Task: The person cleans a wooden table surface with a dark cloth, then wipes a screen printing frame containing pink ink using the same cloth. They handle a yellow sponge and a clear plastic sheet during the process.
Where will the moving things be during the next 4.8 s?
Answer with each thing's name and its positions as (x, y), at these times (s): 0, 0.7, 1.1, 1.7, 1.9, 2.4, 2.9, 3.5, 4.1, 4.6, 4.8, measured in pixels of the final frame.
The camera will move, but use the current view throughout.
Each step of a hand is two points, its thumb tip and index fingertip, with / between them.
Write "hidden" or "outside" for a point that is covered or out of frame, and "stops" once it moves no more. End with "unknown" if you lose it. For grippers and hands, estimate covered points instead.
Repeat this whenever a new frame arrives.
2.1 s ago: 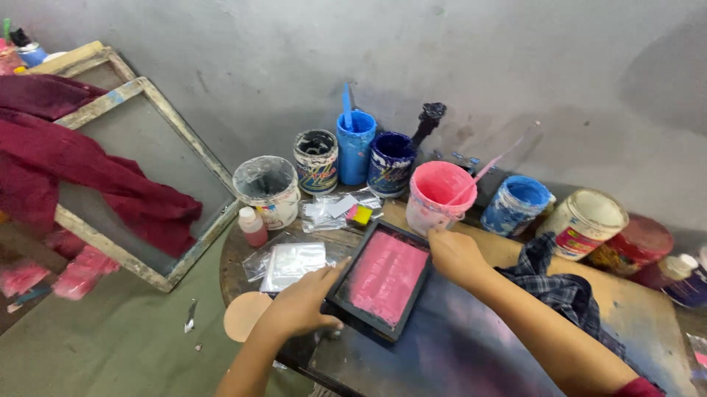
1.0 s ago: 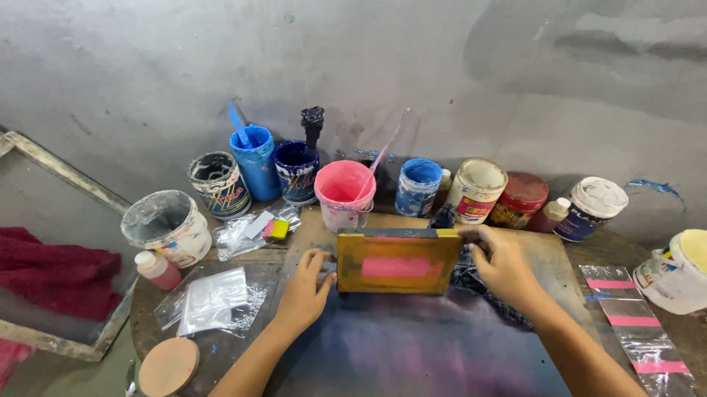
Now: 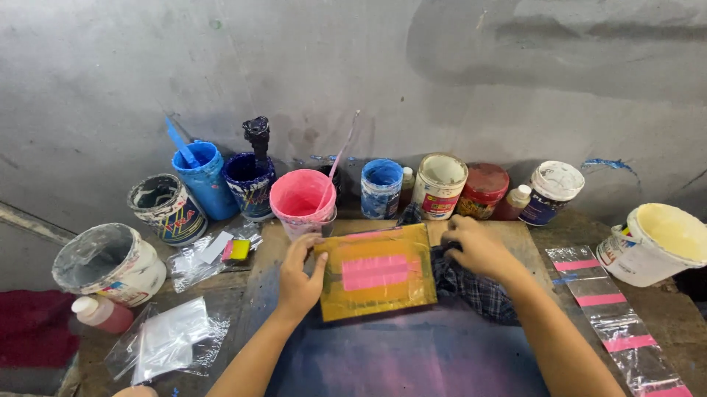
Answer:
small black screen printing frame with pink ink: (376, 272) (403, 264) (414, 272) (420, 272) (418, 272) (417, 273) (418, 272) (417, 275) (426, 276) (418, 280) (416, 278)
dark plaid cloth: (475, 283) (501, 238) (470, 249) (483, 239) (485, 247) (483, 244) (486, 246) (477, 246) (504, 281) (474, 255) (474, 254)
left hand: (323, 251)/(322, 240) (353, 237)/(351, 231) (370, 242)/(369, 237) (370, 242)/(366, 247) (371, 244)/(368, 249) (371, 245)/(369, 252) (370, 245)/(367, 253) (374, 248)/(373, 251) stops
right hand: (450, 254)/(443, 241) (519, 207)/(526, 203) (419, 240)/(414, 231) (438, 234)/(434, 234) (434, 237)/(426, 234) (421, 243)/(413, 245) (428, 242)/(421, 241) (414, 244)/(397, 231) (490, 225)/(474, 224) (403, 252)/(391, 243) (410, 254)/(399, 247)

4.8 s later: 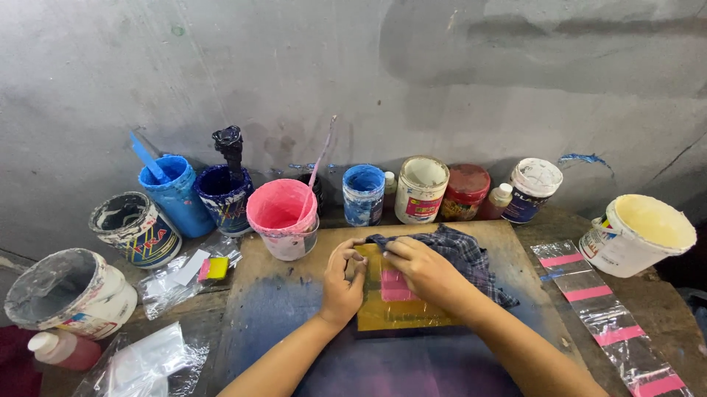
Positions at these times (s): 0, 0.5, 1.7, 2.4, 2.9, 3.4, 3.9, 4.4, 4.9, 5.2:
small black screen printing frame with pink ink: (404, 288) (408, 287) (410, 288) (415, 288) (404, 275) (401, 275) (400, 274) (400, 275) (402, 264) (402, 267)
dark plaid cloth: (462, 259) (461, 254) (450, 250) (501, 257) (486, 275) (468, 288) (477, 275) (469, 288) (478, 283) (473, 290)
left hand: (361, 257)/(360, 262) (358, 258)/(357, 264) (358, 258)/(356, 264) (362, 260)/(360, 261) (349, 250)/(346, 253) (350, 249)/(346, 251) (354, 251)/(351, 253) (356, 252)/(352, 255) (354, 252)/(351, 260) (356, 255)/(352, 267)
right hand: (398, 263)/(385, 257) (410, 260)/(399, 259) (412, 265)/(401, 254) (510, 220)/(496, 196) (470, 238)/(457, 224) (431, 252)/(426, 230) (413, 246)/(408, 230) (422, 239)/(421, 229) (451, 226)/(445, 214) (433, 231)/(426, 223)

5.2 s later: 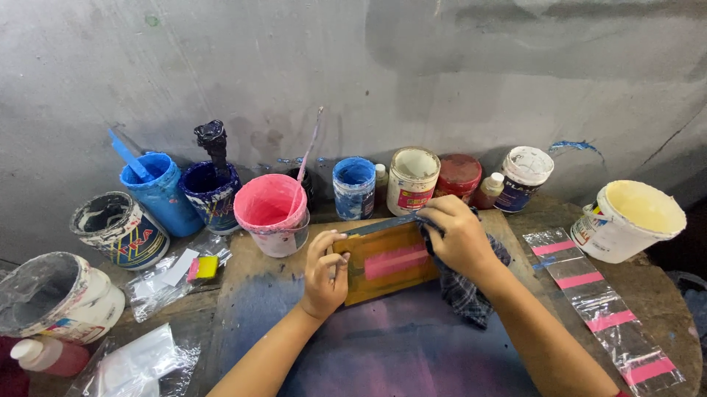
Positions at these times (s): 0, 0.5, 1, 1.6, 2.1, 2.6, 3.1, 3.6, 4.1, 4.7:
small black screen printing frame with pink ink: (394, 260) (390, 263) (397, 259) (383, 263) (386, 253) stops
dark plaid cloth: (466, 281) (448, 289) (470, 283) (451, 252) (450, 282) (443, 250) (443, 256) (457, 265) (438, 263) (476, 286)
left hand: (347, 249)/(343, 262) (351, 259)/(350, 272) (350, 255)/(347, 264) (346, 250)/(342, 264) (340, 243)/(335, 254) stops
right hand: (425, 223)/(418, 215) (407, 241)/(399, 232) (445, 220)/(436, 217) (380, 261)/(362, 241) (417, 234)/(410, 220) (381, 261)/(365, 249) (378, 272)/(366, 260) (406, 272)/(396, 264) (377, 289)/(361, 278) (434, 234)/(427, 226)

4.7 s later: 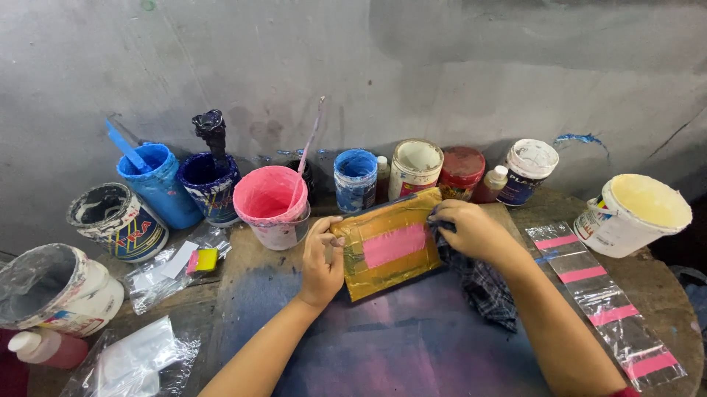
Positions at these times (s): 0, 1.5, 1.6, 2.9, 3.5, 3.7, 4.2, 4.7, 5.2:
dark plaid cloth: (481, 281) (445, 237) (443, 235) (456, 251) (473, 264) (474, 276) (487, 278) (481, 273) (474, 275)
left hand: (339, 236)/(336, 248) (340, 238)/(338, 248) (340, 238)/(338, 250) (343, 239)/(337, 248) (343, 239)/(337, 248) (343, 239)/(338, 248) (340, 241)/(334, 247) (340, 247)/(339, 260) (334, 287)/(340, 270)
right hand: (439, 229)/(431, 221) (389, 252)/(372, 239) (392, 247)/(373, 230) (401, 286)/(383, 283) (422, 282)/(405, 277) (439, 253)/(426, 250) (479, 271)/(471, 236) (454, 248)/(446, 218) (446, 259)/(444, 229)

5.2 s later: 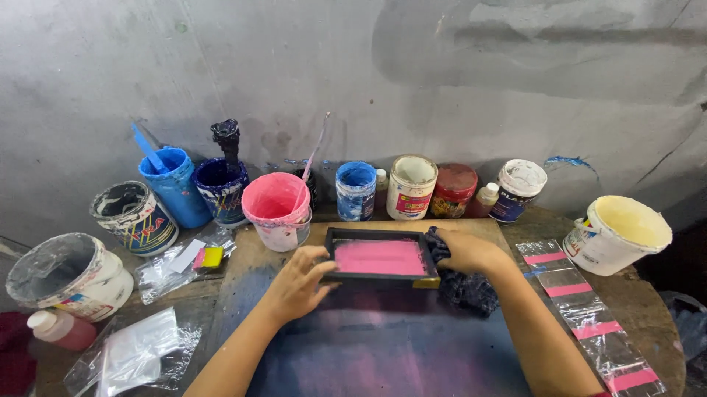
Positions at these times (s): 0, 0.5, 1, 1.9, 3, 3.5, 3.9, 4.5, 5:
small black screen printing frame with pink ink: (380, 258) (379, 264) (377, 269) (383, 272) (371, 274) (371, 274) (371, 274) (371, 274) (378, 270)
dark plaid cloth: (464, 282) (464, 287) (450, 266) (273, 301) (160, 338) (131, 343) stops
small yellow sponge squeegee: (210, 257) (210, 257) (210, 257) (210, 257) (210, 254) (202, 253) (209, 251) (347, 243) (421, 247)
left hand: (329, 284)/(335, 267) (339, 298)/(334, 255) (351, 308)/(342, 256) (301, 304)/(298, 264) (177, 345)/(194, 308) (153, 336)/(160, 300) (181, 282)/(179, 263) (216, 269)/(223, 257) (320, 259)/(324, 246)
right hand: (437, 264)/(437, 237) (440, 278)/(429, 248) (479, 260)/(458, 246) (336, 323)/(312, 304) (217, 264)/(214, 247) (205, 264)/(212, 247) (213, 258)/(218, 241) (358, 256)/(354, 227) (430, 253)/(425, 229)

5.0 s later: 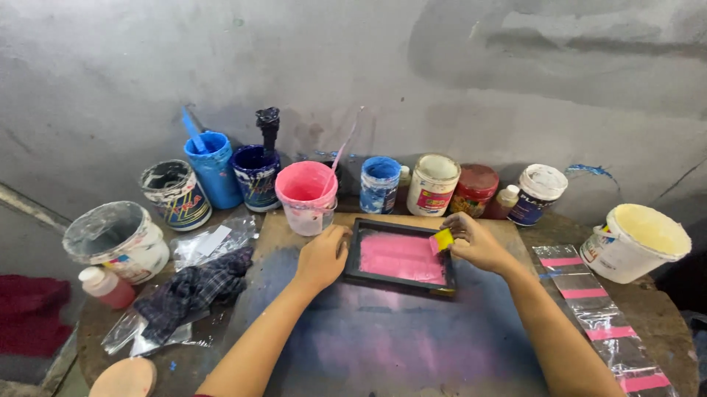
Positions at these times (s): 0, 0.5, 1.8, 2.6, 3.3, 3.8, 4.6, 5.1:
small black screen printing frame with pink ink: (400, 257) (403, 254) (371, 277) (291, 299) (285, 303) stops
dark plaid cloth: (193, 292) (193, 292) (193, 292) (193, 292) (164, 298) (154, 294) stops
small yellow sponge squeegee: (441, 240) (445, 241) (417, 292) (297, 341) stops
clear plastic sheet: (138, 334) (138, 334) (138, 334) (138, 334) (138, 334) (145, 336) (112, 287) (299, 238)
left hand: (345, 244)/(349, 232) (345, 243)/(346, 236) (315, 263)/(319, 248) (256, 248)/(270, 243) (160, 334)/(143, 305) (132, 319)/(137, 312) (119, 272)/(101, 263) (276, 236)/(289, 199)
right hand: (449, 247)/(445, 224) (450, 250)/(445, 221) (429, 291)/(411, 262) (333, 352)/(332, 329) (229, 305)/(222, 303) (205, 323)/(209, 318) (195, 284)/(173, 241) (345, 255)/(344, 242)

